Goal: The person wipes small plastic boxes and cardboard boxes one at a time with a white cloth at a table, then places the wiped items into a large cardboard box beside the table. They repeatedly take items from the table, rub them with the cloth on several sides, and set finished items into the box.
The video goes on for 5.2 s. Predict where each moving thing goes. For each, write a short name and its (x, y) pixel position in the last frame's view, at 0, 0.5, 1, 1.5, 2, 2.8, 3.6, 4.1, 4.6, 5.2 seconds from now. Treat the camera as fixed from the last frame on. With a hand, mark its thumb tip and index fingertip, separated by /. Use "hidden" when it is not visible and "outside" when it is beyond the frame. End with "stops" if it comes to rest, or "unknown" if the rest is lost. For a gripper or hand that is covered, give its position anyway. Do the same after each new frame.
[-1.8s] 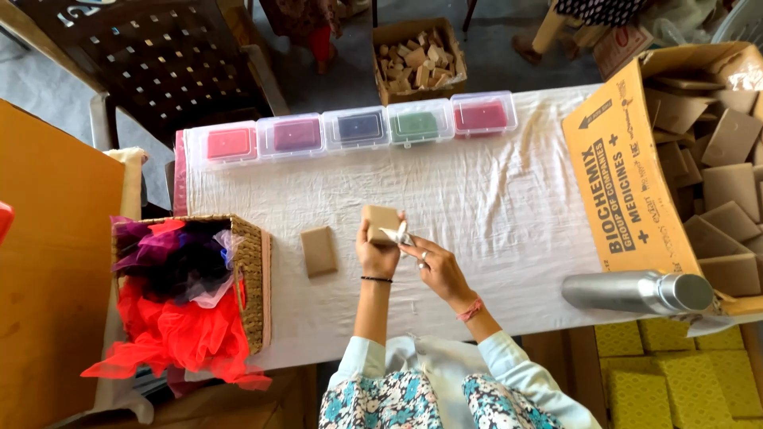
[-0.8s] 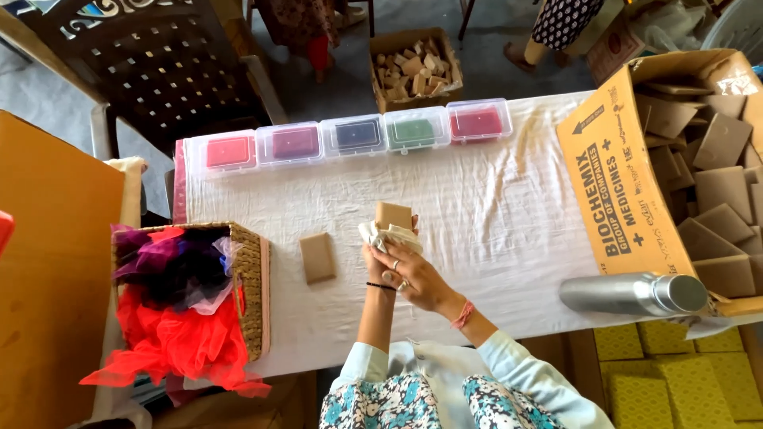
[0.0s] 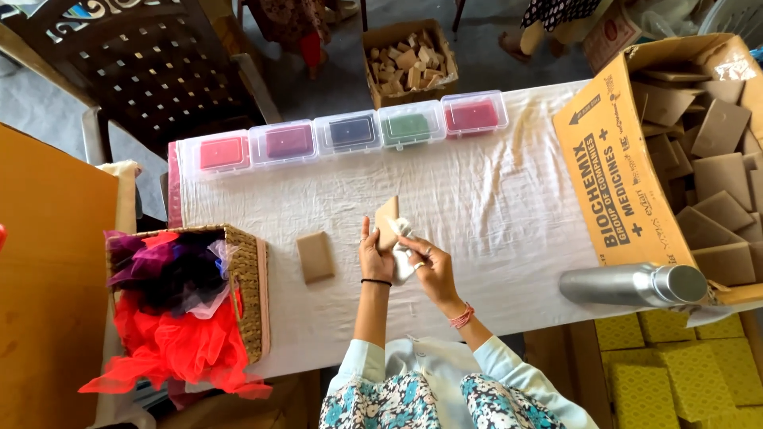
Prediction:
white cloth: (402, 244) (402, 218) (390, 205) (396, 180) (412, 215) (391, 216) (384, 221) (373, 224) (381, 211) (390, 210)
small brown rectangular block: (386, 223) (400, 214) (405, 217) (390, 219) (397, 218) (399, 229) (387, 231) (395, 230) (393, 235) (373, 235)
left hand: (376, 231)/(366, 216) (372, 222)/(400, 211) (373, 221)/(396, 209) (371, 218)/(393, 206) (386, 225)/(374, 206) (357, 222)/(399, 207) (348, 224)/(385, 201) (356, 226)/(389, 209) (358, 225)/(394, 208) (340, 225)/(376, 203)
right hand: (414, 257)/(404, 238) (397, 254)/(397, 224) (385, 236)/(387, 202) (390, 227)/(388, 191) (415, 239)/(410, 212) (389, 257)/(388, 229) (384, 264)/(382, 230) (374, 265)/(367, 237) (378, 255)/(368, 227) (381, 248)/(383, 213)

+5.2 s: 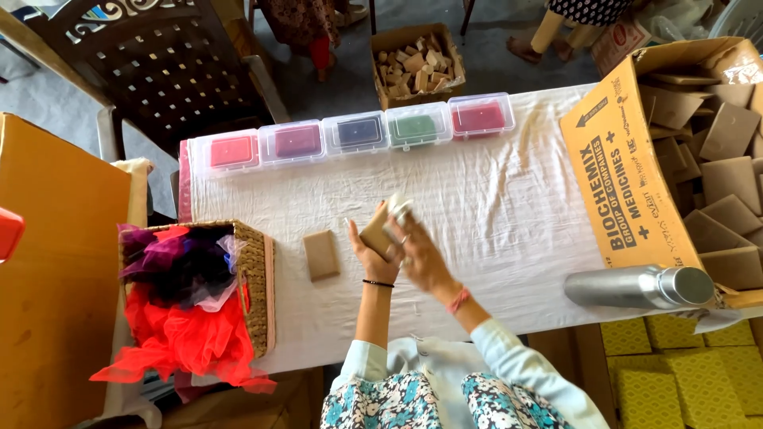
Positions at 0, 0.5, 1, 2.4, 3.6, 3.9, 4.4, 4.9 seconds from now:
white cloth: (398, 209) (378, 230) (424, 219) (515, 251) (445, 253) (456, 259) (436, 229) (425, 231)
small brown rectangular block: (380, 234) (395, 231) (399, 239) (390, 224) (422, 219) (445, 217) (413, 252) (397, 230)
small brown rectangular block: (321, 255) (321, 255) (321, 255) (351, 215) (390, 204) (392, 216) (418, 223) (384, 225)
left hand: (348, 223)/(385, 201) (352, 230)/(388, 210) (376, 235)/(394, 214) (369, 231)/(339, 221) (367, 212)/(401, 203) (363, 211)/(389, 194) (395, 223)/(420, 233) (381, 221)/(398, 210)
right hand: (388, 247)/(391, 212) (375, 269)/(374, 235) (421, 229)/(425, 209) (517, 250)/(520, 239) (436, 231)/(440, 222) (456, 239)/(452, 231) (440, 240)/(435, 233) (416, 242)/(423, 223)

